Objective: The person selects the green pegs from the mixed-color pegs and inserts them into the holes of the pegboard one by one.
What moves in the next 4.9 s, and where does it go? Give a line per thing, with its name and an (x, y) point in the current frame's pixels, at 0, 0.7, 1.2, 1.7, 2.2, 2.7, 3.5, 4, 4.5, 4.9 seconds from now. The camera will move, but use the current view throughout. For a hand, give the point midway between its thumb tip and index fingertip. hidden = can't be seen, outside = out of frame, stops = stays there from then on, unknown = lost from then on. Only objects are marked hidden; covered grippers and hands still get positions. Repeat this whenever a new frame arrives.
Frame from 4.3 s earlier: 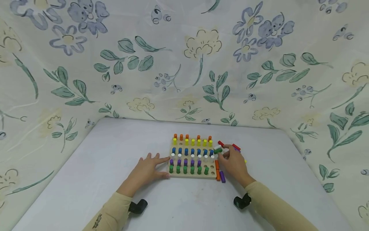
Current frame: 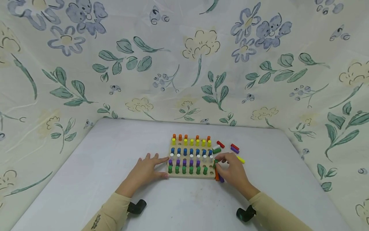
green peg: (216, 162) (213, 168) stops
right hand: (206, 161) (203, 166) (203, 167) (205, 165) (209, 163) (211, 159) (210, 155) (209, 153) (208, 152) (207, 150)

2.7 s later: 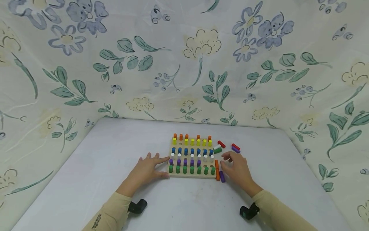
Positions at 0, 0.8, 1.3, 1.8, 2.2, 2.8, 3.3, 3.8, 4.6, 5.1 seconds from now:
right hand: (211, 159) (211, 155) (209, 153) (209, 152) (208, 150) (207, 150) (207, 150) (207, 150) (208, 149) (212, 149)

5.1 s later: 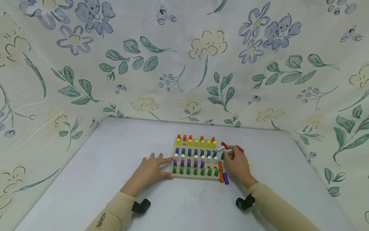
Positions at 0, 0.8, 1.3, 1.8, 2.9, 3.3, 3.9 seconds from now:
green peg: (223, 155) (223, 155) (223, 155) (223, 157) (218, 161) (217, 163) (216, 165)
right hand: (216, 150) (214, 151) (213, 153) (213, 155) (208, 160) (207, 162) (206, 162)

